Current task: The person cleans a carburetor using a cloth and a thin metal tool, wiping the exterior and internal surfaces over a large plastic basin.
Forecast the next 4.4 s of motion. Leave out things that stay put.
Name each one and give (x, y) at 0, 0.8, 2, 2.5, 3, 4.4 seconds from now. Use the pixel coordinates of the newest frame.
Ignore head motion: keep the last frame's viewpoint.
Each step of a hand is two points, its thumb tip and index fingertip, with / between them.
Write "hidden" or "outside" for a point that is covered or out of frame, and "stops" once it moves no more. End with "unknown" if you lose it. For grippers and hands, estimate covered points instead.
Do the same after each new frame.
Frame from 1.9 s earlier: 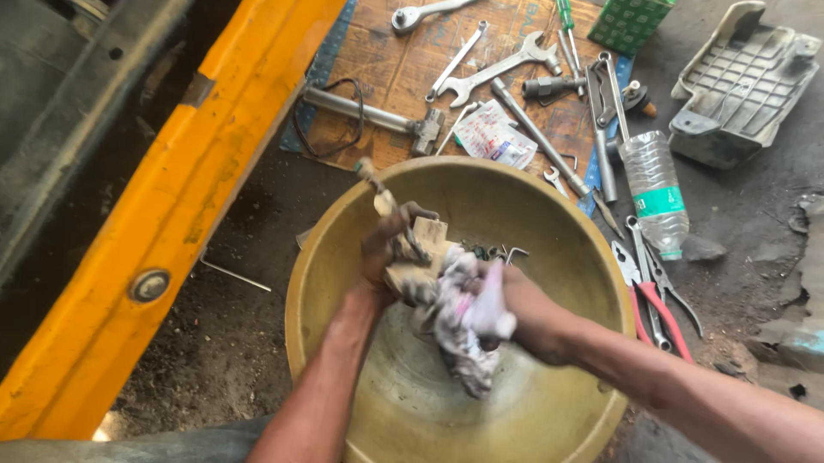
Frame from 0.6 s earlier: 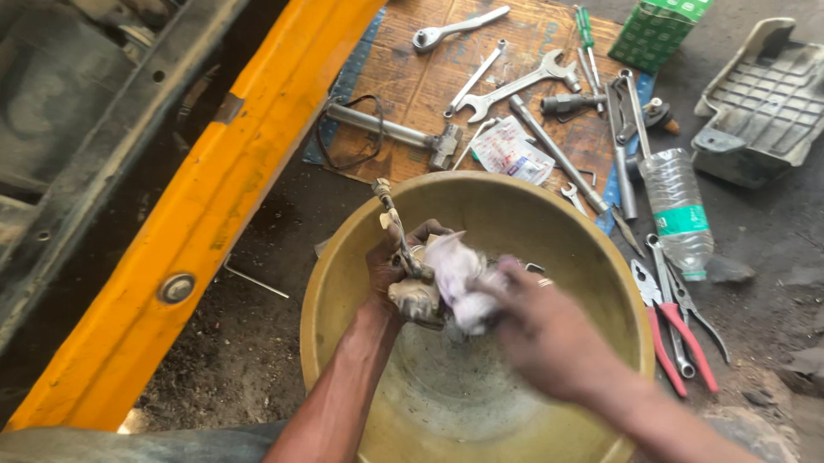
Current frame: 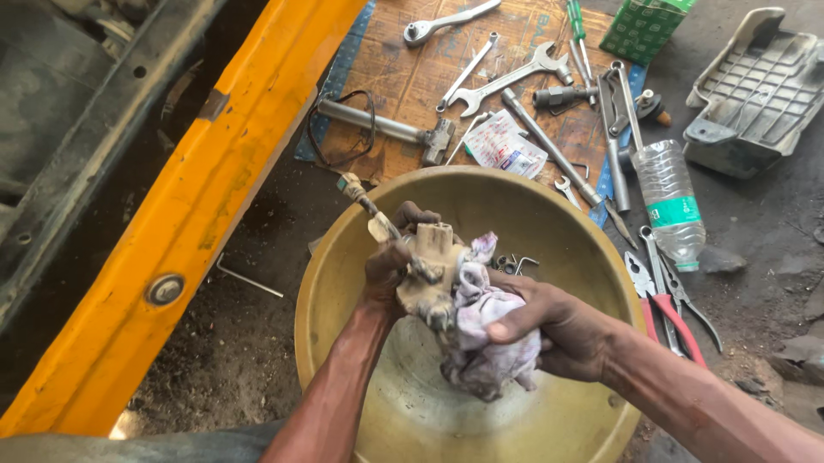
metal carburetor with attached cable: (430, 270) (444, 275) (429, 277) (404, 276) (454, 292) (422, 229)
stained white and purple cloth: (492, 328) (492, 318) (475, 310) (493, 334) (505, 318) (453, 256)
left hand: (400, 251)/(422, 222) (439, 255)/(451, 225) (425, 214)/(442, 224) (342, 230)/(418, 216) (478, 246)/(432, 227) (405, 219)/(424, 207)
right hand: (494, 335)/(445, 292) (477, 344)/(457, 308) (506, 302)/(483, 287) (502, 336)/(496, 325) (513, 298)/(488, 302) (477, 287)/(457, 245)

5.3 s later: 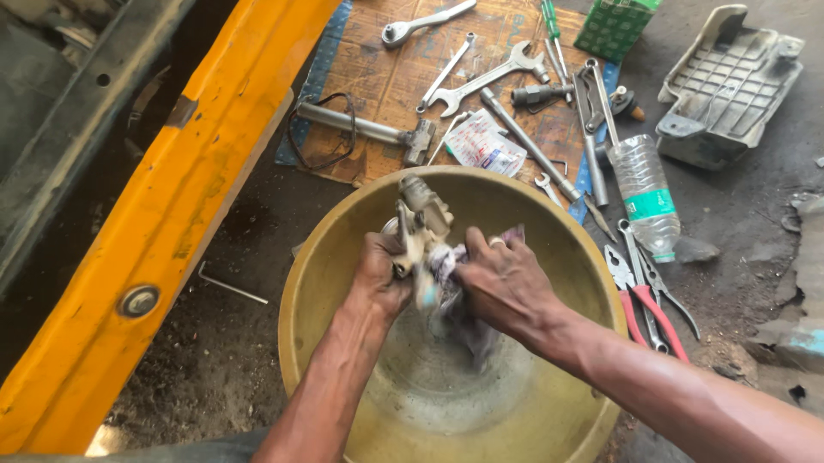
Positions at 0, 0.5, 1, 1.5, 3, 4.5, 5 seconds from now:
metal carburetor with attached cable: (420, 234) (412, 233) (423, 222) (422, 229) (412, 223) (395, 218) (388, 211)
stained white and purple cloth: (463, 293) (454, 309) (454, 272) (458, 300) (490, 280) (448, 269) (443, 269)
left hand: (403, 234)/(419, 222) (405, 238)/(416, 220) (407, 232)/(417, 213) (407, 224)/(420, 206) (409, 227)/(412, 211) (401, 216)/(378, 200) (400, 216)/(378, 198)
right hand: (468, 288)/(460, 280) (446, 297)/(423, 287) (445, 291)/(435, 276) (466, 283)/(459, 267) (521, 274)/(505, 270) (449, 241)/(454, 230) (449, 257)/(460, 247)

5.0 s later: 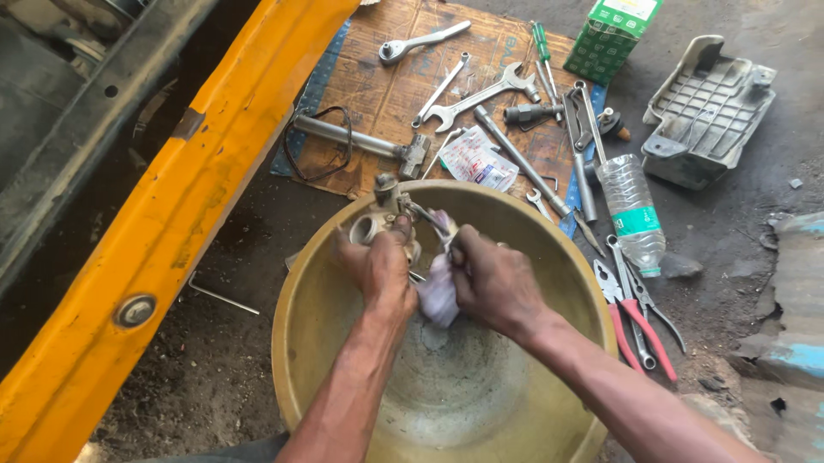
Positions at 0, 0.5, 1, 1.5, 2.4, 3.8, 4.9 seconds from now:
metal carburetor with attached cable: (386, 224) (418, 270) (438, 292) (426, 323) (425, 303) (436, 298) (420, 303)
stained white and purple cloth: (439, 283) (450, 335) (472, 319) (484, 328) (514, 309) (479, 299) (461, 315)
left hand: (399, 229)/(377, 211) (410, 257)/(410, 256) (456, 287)/(459, 261) (461, 284)/(461, 268) (444, 259)/(444, 262) (441, 264)/(442, 258) (429, 277)/(425, 264)
right hand: (446, 271)/(456, 261) (464, 283)/(464, 267) (474, 293)/(470, 278) (465, 284)/(468, 282) (537, 246)/(527, 246) (478, 283)/(486, 261) (449, 294)/(454, 276)

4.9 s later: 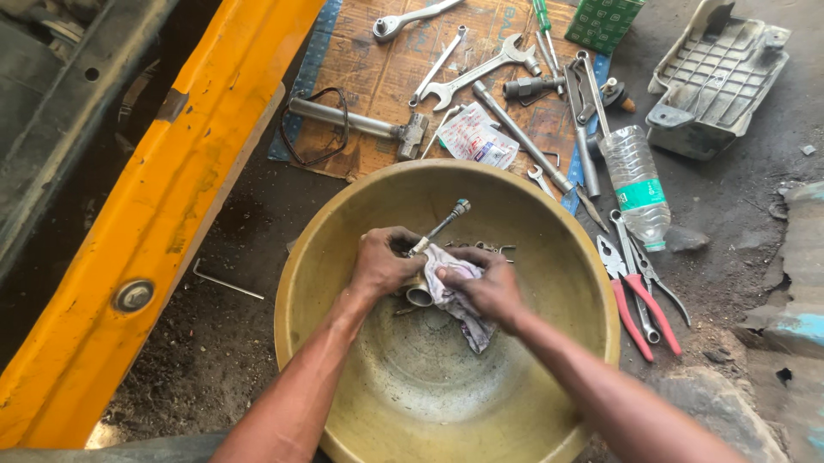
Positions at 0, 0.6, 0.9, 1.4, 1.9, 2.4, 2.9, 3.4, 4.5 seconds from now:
stained white and purple cloth: (458, 293) (459, 291) (464, 291) (473, 278) (474, 291) (469, 290) (470, 281) (476, 289) (481, 284)
left hand: (425, 256)/(421, 244) (420, 259)/(417, 250) (422, 262)/(421, 250) (413, 254)/(410, 244) stops
right hand: (445, 273)/(450, 255) (442, 283)/(443, 263) (446, 273)/(443, 262) (454, 249)/(451, 236) (450, 254)/(449, 247) (438, 252)/(443, 240) (439, 245)/(450, 234) (450, 242)/(459, 239) (492, 261)/(479, 251)

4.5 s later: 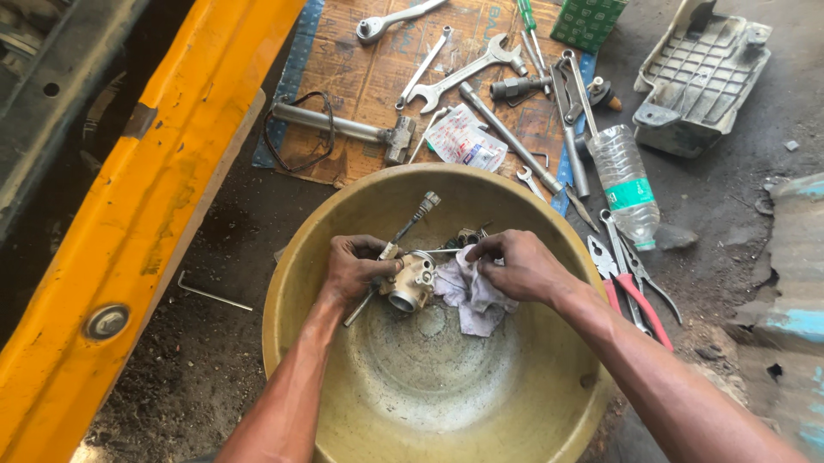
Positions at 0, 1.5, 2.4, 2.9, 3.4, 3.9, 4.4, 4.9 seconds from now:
stained white and purple cloth: (472, 292) (462, 290) (460, 296) (460, 303) stops
small green-handled screwdriver: (504, 260) (504, 260) (504, 260) hidden hidden hidden (503, 268) (463, 281)
left hand: (398, 266)/(396, 251) (405, 274)/(405, 263) (403, 271)/(402, 258) (425, 275)/(403, 260) stops
right hand: (483, 268)/(470, 258) (444, 284)/(438, 272) (439, 273)/(434, 267) (431, 271)/(441, 266) (456, 262)/(452, 257) (506, 286)/(515, 267) (492, 283)/(519, 269) (457, 280)/(454, 271)

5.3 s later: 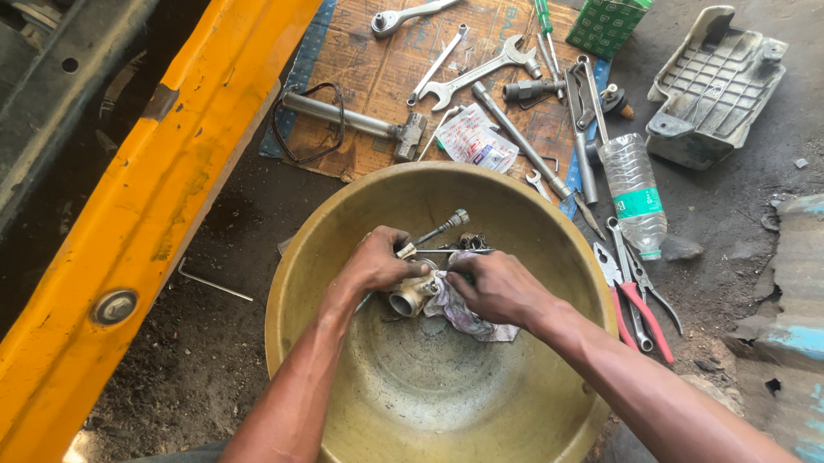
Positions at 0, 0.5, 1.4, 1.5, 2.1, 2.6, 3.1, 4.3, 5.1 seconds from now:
small green-handled screwdriver: (461, 270) (498, 251) (484, 266) (472, 272) (487, 269) (469, 279) (460, 271) stops
right hand: (448, 275)/(451, 277) (475, 255)/(485, 254) (486, 262)/(486, 267) (475, 268)/(473, 274) (476, 268)/(480, 274) (472, 275)/(468, 286) (456, 270)/(462, 273) (462, 267)/(468, 267) (462, 268)/(469, 268)

